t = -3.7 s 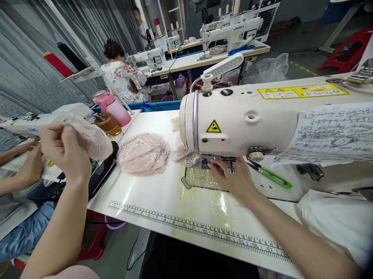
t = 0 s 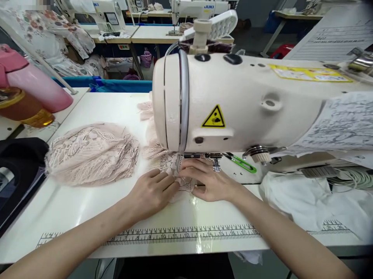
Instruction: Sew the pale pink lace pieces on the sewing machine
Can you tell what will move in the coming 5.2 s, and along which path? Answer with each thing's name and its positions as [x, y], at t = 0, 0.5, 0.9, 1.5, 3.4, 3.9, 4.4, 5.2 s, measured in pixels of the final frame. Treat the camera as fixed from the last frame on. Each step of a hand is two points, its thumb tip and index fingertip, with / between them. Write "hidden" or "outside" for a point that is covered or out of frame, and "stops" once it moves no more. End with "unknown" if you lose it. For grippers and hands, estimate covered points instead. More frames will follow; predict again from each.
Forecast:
pale pink lace piece: [175, 172] [178, 171] [179, 170] [181, 172] [176, 171] [177, 168] [174, 164] [172, 166]
left hand: [172, 183]/[178, 186] [177, 184]/[181, 174] [176, 183]/[183, 169] [179, 181]/[186, 168] [173, 174]/[180, 161] [176, 174]/[183, 160] [174, 174]/[181, 170] [172, 176]/[181, 164]
right hand: [194, 181]/[182, 178] [188, 181]/[182, 180] [187, 180]/[182, 179] [191, 173]/[184, 172] [189, 171]/[180, 169] unknown

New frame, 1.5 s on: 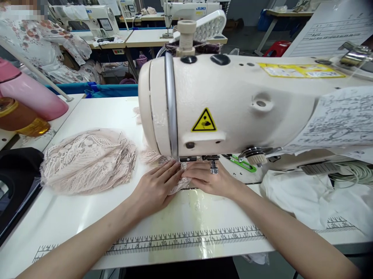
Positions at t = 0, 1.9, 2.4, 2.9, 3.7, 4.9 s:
pale pink lace piece: [180, 175] [175, 174] [175, 171] [172, 168] stops
left hand: [177, 185]/[185, 171] [172, 178]/[178, 164] [175, 177]/[181, 163] [173, 178]/[180, 173] [170, 180]/[179, 167] [169, 179]/[178, 165]

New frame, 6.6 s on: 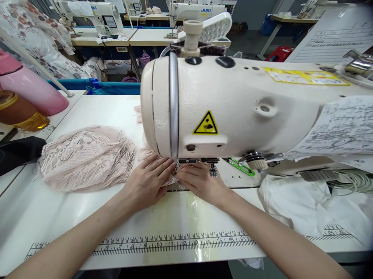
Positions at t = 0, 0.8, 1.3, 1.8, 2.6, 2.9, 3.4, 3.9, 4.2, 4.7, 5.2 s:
pale pink lace piece: [170, 169] [169, 165] [171, 167] [165, 165] [163, 159] [162, 158] [161, 157] [157, 155] [155, 155] [153, 153] [151, 152]
right hand: [180, 176]/[177, 179] [189, 171]/[183, 167] [187, 172]/[181, 169] [181, 173]/[175, 175] [186, 171]/[179, 172] [186, 169]/[182, 169] [188, 170]/[182, 163] [181, 177]/[176, 169] [181, 176]/[176, 167] [180, 175]/[177, 162] [184, 167]/[184, 163]

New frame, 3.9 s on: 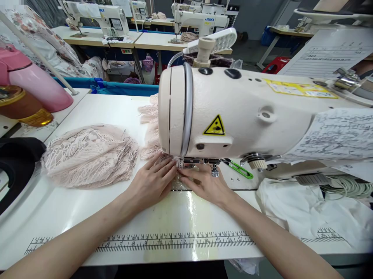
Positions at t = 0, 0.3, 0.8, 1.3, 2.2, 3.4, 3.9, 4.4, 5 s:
pale pink lace piece: [91, 156] [91, 156] [91, 156] [91, 156] [167, 183] [170, 202] [170, 191] [166, 188] [166, 190]
left hand: [173, 177]/[179, 167] [173, 177]/[178, 164] [173, 176]/[178, 162] [172, 176]/[178, 160] [169, 207]/[172, 206] [174, 170]/[170, 171] [180, 179]/[183, 168] [173, 174]/[180, 164] [175, 174]/[179, 165]
right hand: [182, 177]/[177, 169] [182, 176]/[178, 167] [182, 175]/[178, 163] [185, 167]/[185, 164] [190, 163]/[190, 162] [184, 171]/[186, 171] [187, 170]/[184, 172] [187, 173]/[182, 164] [186, 177]/[182, 165]

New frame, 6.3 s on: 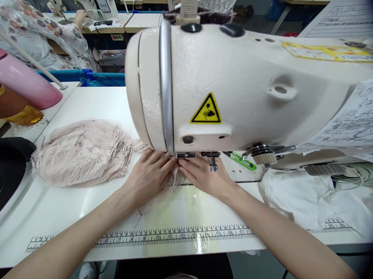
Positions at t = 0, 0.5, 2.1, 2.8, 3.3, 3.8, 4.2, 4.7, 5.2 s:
pale pink lace piece: [164, 183] [166, 176] [168, 174] [169, 173] [172, 172] [173, 169] [173, 170] [169, 165] [170, 164]
left hand: [172, 169]/[178, 158] [169, 169]/[179, 159] [166, 171]/[178, 163] [163, 172]/[178, 159] [169, 175]/[179, 160] [172, 172]/[180, 159] [166, 172]/[182, 164] [165, 171]/[176, 161] [170, 172]/[176, 159]

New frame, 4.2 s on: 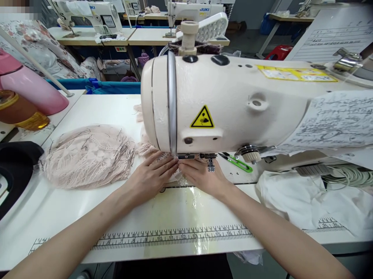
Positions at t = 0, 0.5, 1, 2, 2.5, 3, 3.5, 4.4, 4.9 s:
pale pink lace piece: [174, 172] [170, 168] [171, 166] [172, 163] [173, 164] [170, 172] [169, 172] [168, 177] [168, 177]
left hand: [168, 174]/[183, 166] [166, 173]/[177, 163] [171, 173]/[176, 162] [175, 172]/[178, 162] [168, 170]/[173, 169] [164, 175]/[165, 179] [168, 178]/[166, 183] [163, 181]/[179, 166] [171, 182]/[180, 165]
right hand: [188, 167]/[182, 167] [183, 170]/[179, 174] [183, 170]/[181, 173] [192, 165]/[183, 161] [186, 168]/[182, 168] [181, 176]/[178, 178] [177, 188]/[176, 190] [172, 187]/[173, 191] [179, 180]/[176, 185]

